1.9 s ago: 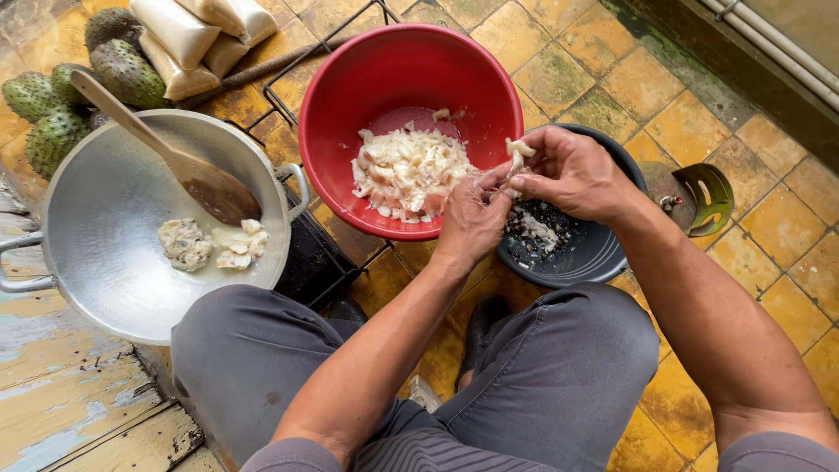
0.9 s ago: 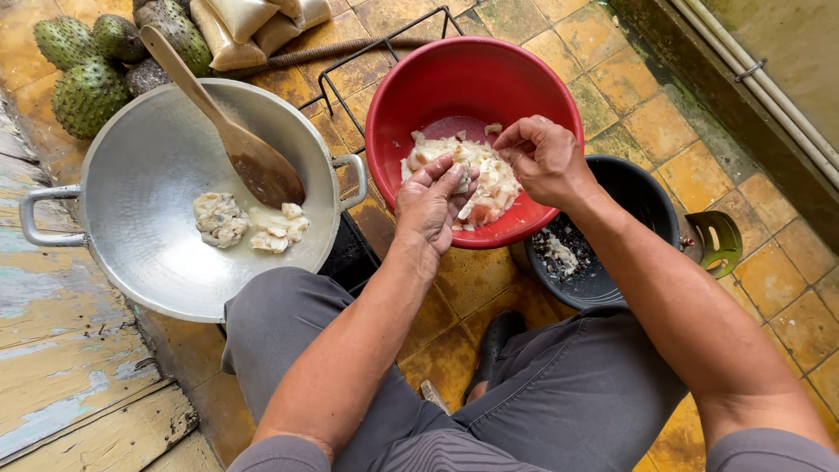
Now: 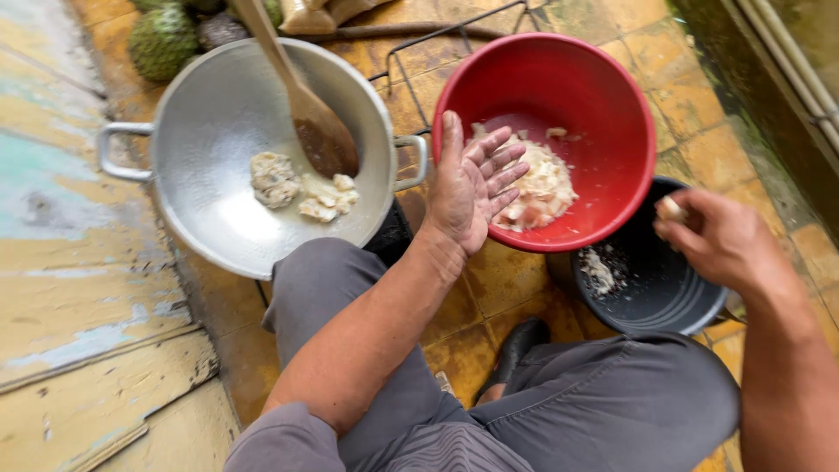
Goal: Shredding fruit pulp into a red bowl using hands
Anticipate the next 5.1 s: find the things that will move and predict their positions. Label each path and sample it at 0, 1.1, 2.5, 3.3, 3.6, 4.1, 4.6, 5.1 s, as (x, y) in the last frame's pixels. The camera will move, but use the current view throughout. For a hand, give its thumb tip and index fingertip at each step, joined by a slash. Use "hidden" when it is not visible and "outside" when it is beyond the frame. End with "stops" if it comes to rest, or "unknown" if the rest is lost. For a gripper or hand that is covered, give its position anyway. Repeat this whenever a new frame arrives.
clump of white soursop pulp: (328, 198) hidden (336, 213) (343, 216) (336, 212) (316, 160) (468, 92) (542, 140)
left hand: (442, 123)/(512, 130) (109, 114)/(177, 90) (144, 114)/(205, 100) (145, 115)/(206, 103) (149, 117)/(207, 108) (165, 113)/(223, 108) (393, 92)/(451, 76) (522, 110)/(532, 109)
right hand: (669, 232)/(670, 217) (319, 218)/(320, 173) (343, 219)/(330, 215) (365, 219)/(343, 218) (357, 219)/(343, 213) (330, 178)/(310, 162) (481, 120)/(458, 84) (589, 143)/(582, 124)

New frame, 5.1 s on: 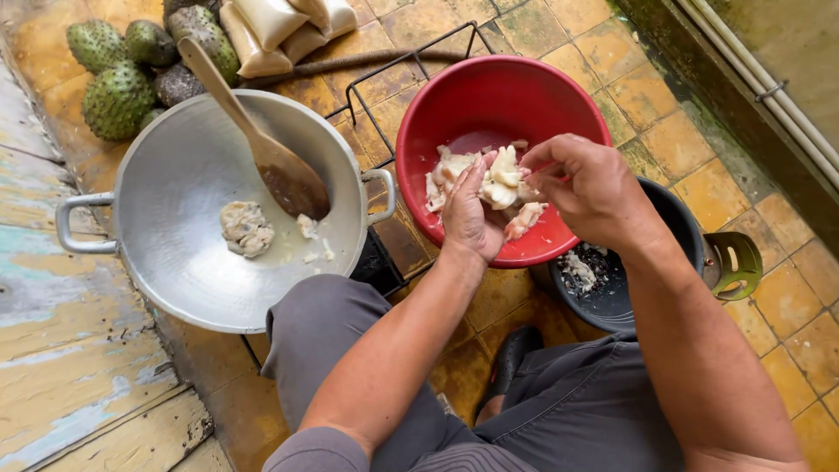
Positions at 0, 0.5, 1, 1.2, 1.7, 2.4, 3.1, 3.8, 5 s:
clump of white soursop pulp: (502, 180) (519, 206) (517, 208) (521, 213) (520, 214) (515, 203) (508, 197) (516, 200) (518, 200)
left hand: (478, 156)/(488, 152) (518, 181)/(516, 175) (517, 190)/(519, 182) (524, 194)/(523, 187) (524, 194)/(519, 186) (510, 202)/(511, 181) (519, 187)/(508, 179) (503, 181)/(505, 176) (513, 177)/(520, 183)
right hand: (541, 185)/(532, 170) (543, 188)/(544, 180) (548, 196)/(539, 179) (549, 197)/(544, 192) (540, 199)/(538, 192) (568, 191)/(561, 176) (541, 196)/(536, 184) (563, 202)/(542, 179) (561, 198)/(553, 188)

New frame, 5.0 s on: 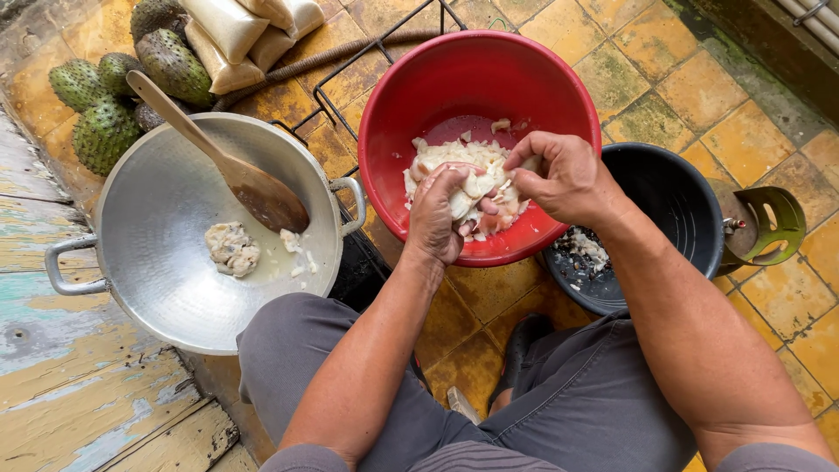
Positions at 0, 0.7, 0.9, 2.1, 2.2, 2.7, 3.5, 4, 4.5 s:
clump of white soursop pulp: (475, 189) (468, 193) (465, 190) (436, 168) (432, 168) (430, 170) (451, 175) (469, 163) (464, 167)
left hand: (464, 166)/(475, 171) (438, 153)/(471, 180) (449, 160)/(464, 178) (417, 150)/(421, 156) (416, 149)/(419, 156) (409, 156)/(425, 155) (443, 166)/(441, 155) (456, 166)/(451, 155) (449, 163)/(443, 150)
right hand: (521, 180)/(511, 170) (499, 194)/(493, 185) (525, 177)/(513, 166) (486, 176)/(483, 177) (477, 182)/(481, 177) (494, 163)/(501, 159) (605, 240)/(607, 235) (473, 200)/(487, 187) (494, 177)/(496, 175)

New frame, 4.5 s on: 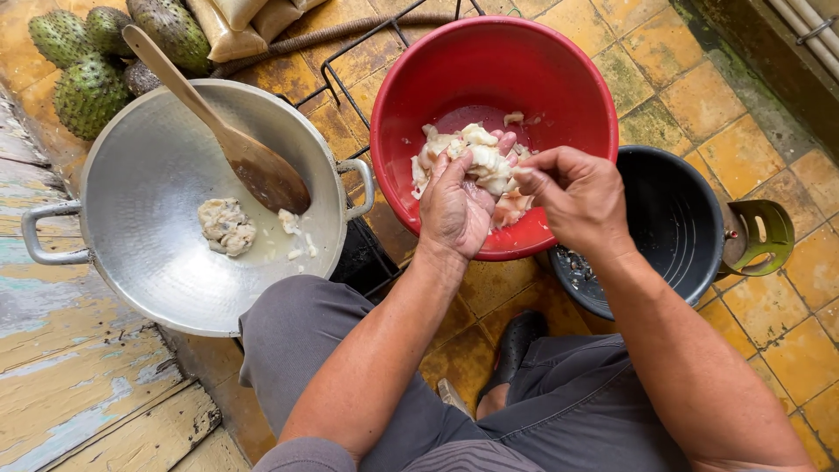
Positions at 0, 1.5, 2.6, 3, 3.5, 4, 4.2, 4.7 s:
clump of white soursop pulp: (486, 160) (458, 141) (472, 149) (473, 151) (480, 152) (486, 160) (493, 165) (496, 171)
left hand: (471, 154)/(466, 140) (441, 137)/(439, 123) (497, 156)/(468, 140) (498, 157)/(466, 139) (500, 160)/(472, 140) (480, 150)/(476, 138) (492, 159)/(483, 144) (495, 159)/(486, 149)
right hand: (521, 173)/(523, 171) (535, 137)/(527, 137) (511, 159)/(514, 156) (529, 163)/(526, 158) (540, 147)/(537, 144) (539, 156)/(537, 150) (513, 168)/(517, 150) (529, 159)/(530, 155)

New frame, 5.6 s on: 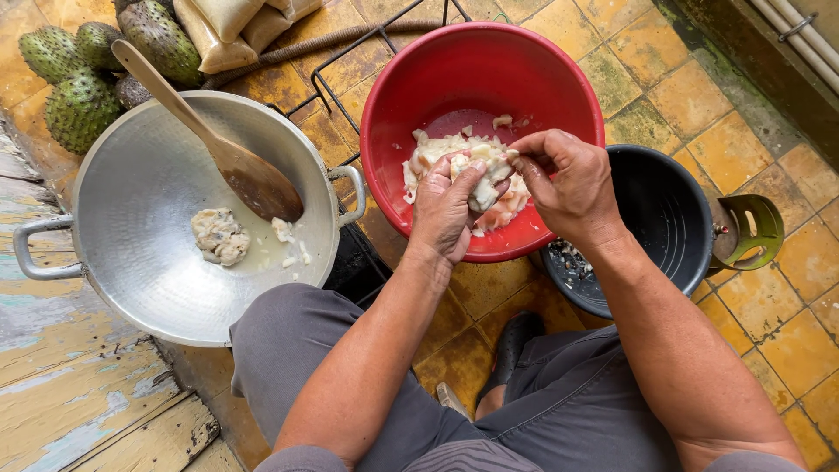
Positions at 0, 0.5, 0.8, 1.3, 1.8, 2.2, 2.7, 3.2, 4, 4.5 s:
clump of white soursop pulp: (482, 176) (475, 177) (474, 179) (474, 187) (470, 184) (473, 181) (471, 179) (465, 174) stops
left hand: (479, 167)/(472, 156) (464, 161)/(455, 150) (469, 162)/(458, 153) (480, 170)/(470, 161) (474, 170)/(460, 154) (477, 172)/(466, 153) (480, 177)/(465, 155) (489, 178)/(463, 160) (494, 178)/(465, 164) (486, 177)/(459, 160)
right hand: (518, 159)/(514, 153) (531, 157)/(519, 152) (521, 156)/(518, 154) (500, 173)/(504, 178) (516, 168)/(528, 163) (492, 184)/(500, 172) (508, 175)/(502, 165) (497, 185)/(501, 168) (509, 172)/(505, 167) (506, 173)/(498, 167)

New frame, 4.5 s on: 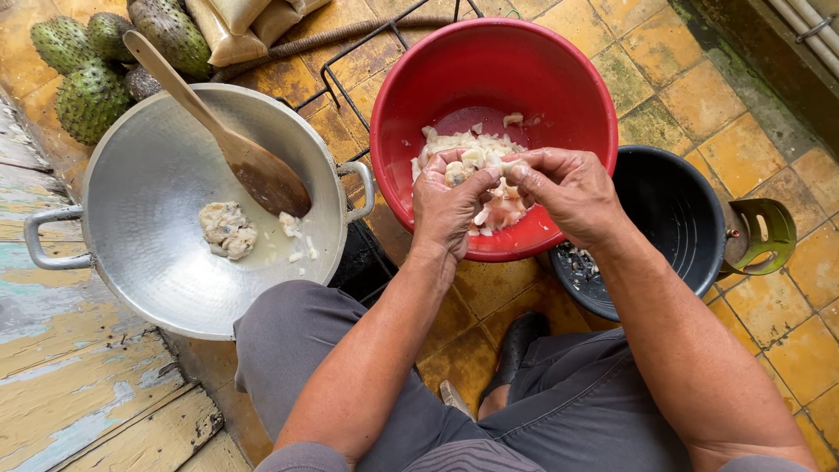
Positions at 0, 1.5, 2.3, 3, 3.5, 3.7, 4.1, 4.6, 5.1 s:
clump of white soursop pulp: (471, 167) (473, 174) (483, 191) (487, 194) (481, 194) (474, 190) (447, 179) stops
left hand: (496, 174)/(470, 156) (487, 165)/(467, 151) (478, 168)/(495, 159) (478, 164)/(487, 169) (475, 161)/(486, 167) (471, 161)/(474, 162) (431, 150)/(442, 142) (437, 150)/(451, 150) (430, 141)/(456, 158)
right hand: (517, 170)/(509, 165) (521, 174)/(520, 159) (528, 166)/(538, 143) (516, 173)/(515, 171) (553, 153)/(552, 157) (570, 141)/(557, 140) (608, 145)/(599, 138) (640, 231)/(633, 228) (542, 176)/(543, 164)

